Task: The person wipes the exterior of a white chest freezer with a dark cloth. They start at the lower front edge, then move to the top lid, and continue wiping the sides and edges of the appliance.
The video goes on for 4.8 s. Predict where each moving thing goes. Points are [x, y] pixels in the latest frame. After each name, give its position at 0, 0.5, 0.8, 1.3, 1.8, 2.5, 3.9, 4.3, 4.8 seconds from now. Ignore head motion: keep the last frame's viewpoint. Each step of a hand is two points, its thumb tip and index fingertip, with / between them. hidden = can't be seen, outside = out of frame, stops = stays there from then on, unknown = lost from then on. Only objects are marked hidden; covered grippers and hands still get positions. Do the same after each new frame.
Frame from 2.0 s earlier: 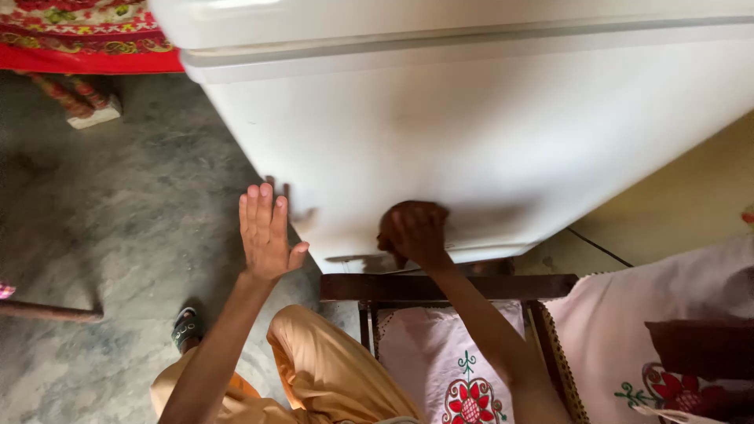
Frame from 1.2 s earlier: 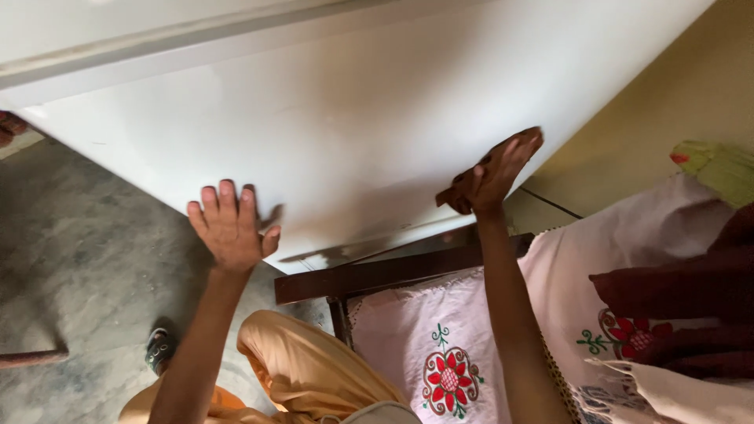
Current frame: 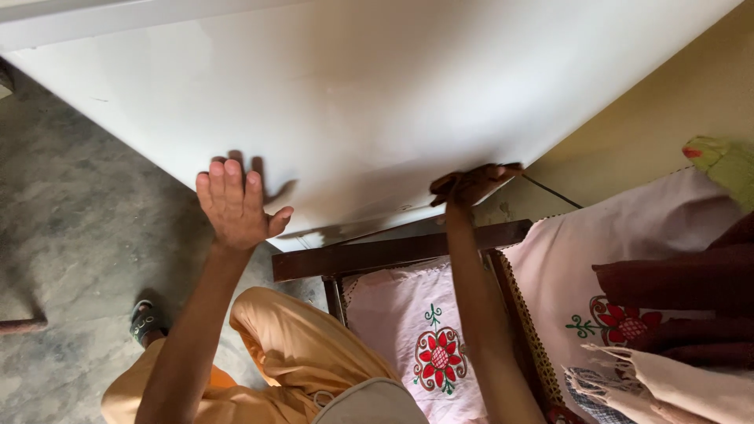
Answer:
dark brown cloth: [471, 183] [395, 201] [364, 204] [342, 164] [340, 206] [419, 217] [475, 201] [396, 218] [430, 213]
left hand: [287, 208]/[250, 174] [287, 203]/[254, 168] [288, 201]/[257, 165] [280, 207]/[258, 176] [289, 212]/[272, 174] [290, 202]/[283, 172] [305, 202]/[297, 171] stops
right hand: [471, 189]/[507, 176] [410, 178]/[443, 173] [395, 183]/[424, 182] [305, 166]/[359, 144] [286, 222]/[286, 216] [394, 240]/[371, 230] [487, 197]/[509, 203] [394, 222]/[416, 208] [436, 208]/[447, 200]

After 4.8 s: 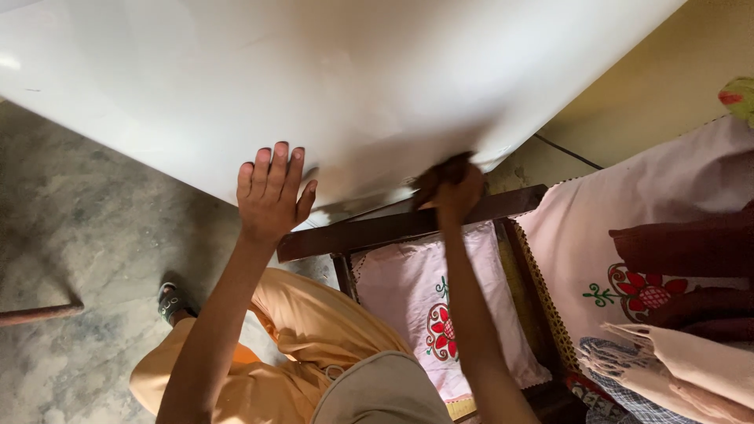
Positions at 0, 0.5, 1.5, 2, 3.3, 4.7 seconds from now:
dark brown cloth: [442, 175] [491, 163] [424, 181] [345, 197] [327, 184] outside
left hand: [310, 179]/[297, 148] [315, 180]/[302, 147] [333, 181]/[318, 143] [334, 181]/[316, 143] [308, 190]/[306, 178] outside
right hand: [448, 170]/[459, 160] [497, 161]/[516, 152] [426, 179]/[441, 171] [336, 206]/[345, 187] [356, 191]/[336, 148] outside

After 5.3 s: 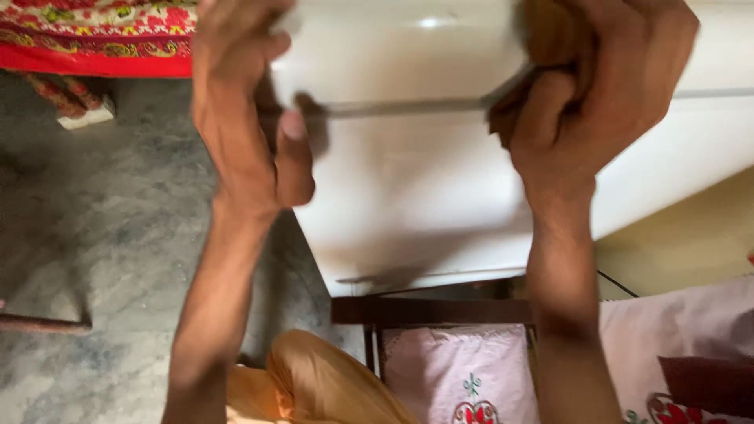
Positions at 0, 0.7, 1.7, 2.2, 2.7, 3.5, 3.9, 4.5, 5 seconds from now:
dark brown cloth: [551, 59] [574, 104] [613, 135] [625, 81] [643, 45] [688, 34] [734, 18] outside outside
left hand: [300, 98]/[279, 28] [238, 150]/[269, 110] [434, 302]/[469, 262] [436, 262]/[482, 216] outside outside outside outside outside
right hand: [560, 81]/outside [536, 166]/[571, 99] [627, 197]/[654, 107] [632, 151]/[666, 60] [655, 96]/[700, 23] [679, 83]/outside [715, 62]/outside [752, 77]/outside outside

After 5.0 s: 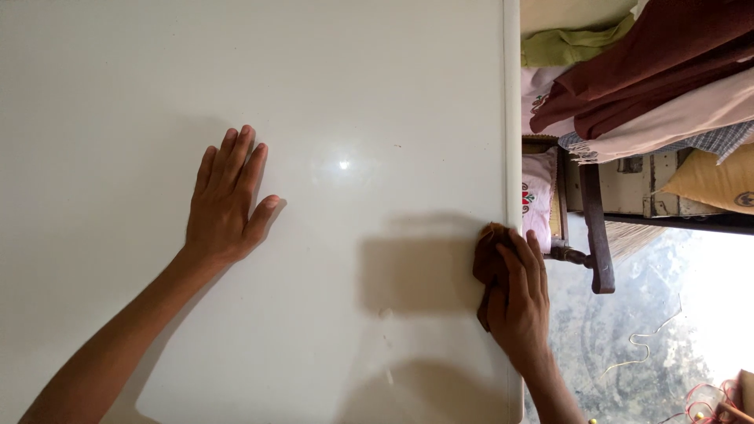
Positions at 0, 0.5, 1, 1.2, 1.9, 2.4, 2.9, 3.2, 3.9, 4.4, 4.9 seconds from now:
dark brown cloth: [491, 266] [490, 138] outside [393, 5] [411, 42] [397, 113] [415, 283] [382, 353] [385, 207] [444, 80] [415, 130]
left hand: [276, 196]/[260, 147] [280, 195]/[263, 145] [285, 188]/[269, 140] [283, 187]/[269, 140] [273, 176]/[265, 135] [279, 177]/[265, 131] [276, 171]/[262, 126] [280, 174]/[262, 127] [291, 195]/[264, 135] [293, 196]/[271, 141] [290, 190]/[265, 132]
right hand: [507, 281]/[503, 243] [499, 155]/[505, 114] [475, 23]/outside [395, 31]/[385, 1] [408, 68]/[414, 26] [399, 136]/[400, 98] [417, 296]/[414, 264] [379, 372]/[365, 346] [390, 234]/[381, 192] [440, 88]/[446, 48] [416, 149]/[419, 112]

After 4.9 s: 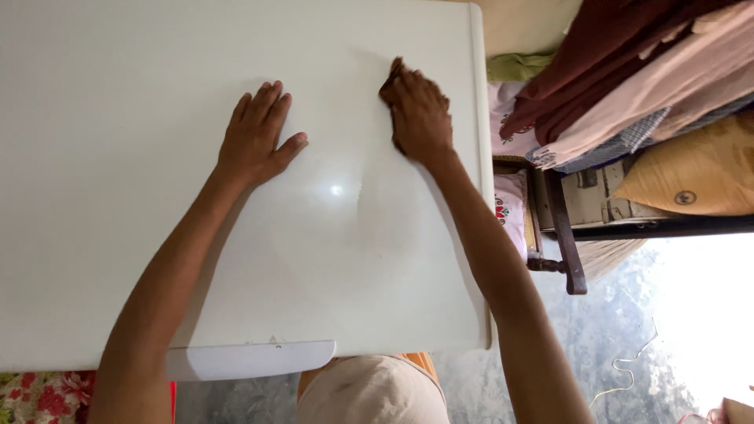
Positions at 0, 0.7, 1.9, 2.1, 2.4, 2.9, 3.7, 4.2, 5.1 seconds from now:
dark brown cloth: [397, 94] [387, 203] [412, 164] [416, 129] [411, 86] [410, 68] [394, 108] [386, 147] [421, 299]
left hand: [304, 137]/[284, 96] [435, 213]/[445, 190] [441, 165]/[456, 161] [445, 127]/[461, 122] [446, 71]/[458, 64] [431, 33]/[428, 10] [408, 93]/[402, 65] [403, 129]/[396, 100] [446, 303]/[440, 265]
right hand: [399, 109]/[399, 80] [386, 221]/[383, 188] [407, 189]/[402, 165] [407, 153]/[407, 125] [408, 103]/[410, 86] [400, 69]/[403, 48] [382, 121]/[385, 93] [380, 163]/[378, 126] [412, 324]/[408, 286]

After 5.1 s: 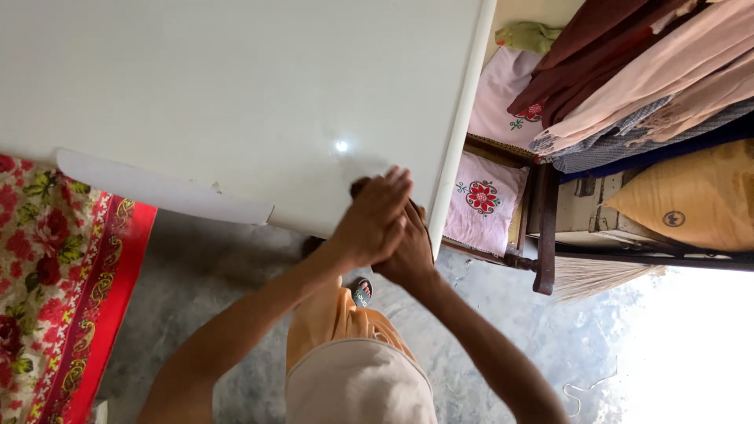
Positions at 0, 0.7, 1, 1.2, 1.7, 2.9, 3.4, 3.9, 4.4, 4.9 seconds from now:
dark brown cloth: [379, 212] [380, 234] [320, 218] [274, 212] [190, 177] [290, 219] [209, 194] [142, 171] [168, 179] [263, 206]
left hand: [401, 217]/[406, 181] [390, 258]/[400, 216] [327, 238]/[336, 196] [279, 221]/[283, 176] [174, 179]/[174, 135] [271, 210]/[264, 161] [104, 133]/[77, 96] [64, 140]/[55, 95] [111, 129]/[89, 94] [142, 136]/[120, 97]
right hand: [367, 239]/[371, 198] [339, 257]/[361, 219] [269, 270]/[288, 208] [220, 265]/[234, 203] [138, 234]/[134, 174] [270, 220]/[263, 195] [192, 188]/[182, 191] [114, 164]/[105, 157] [137, 184]/[130, 178] [263, 210]/[241, 188]

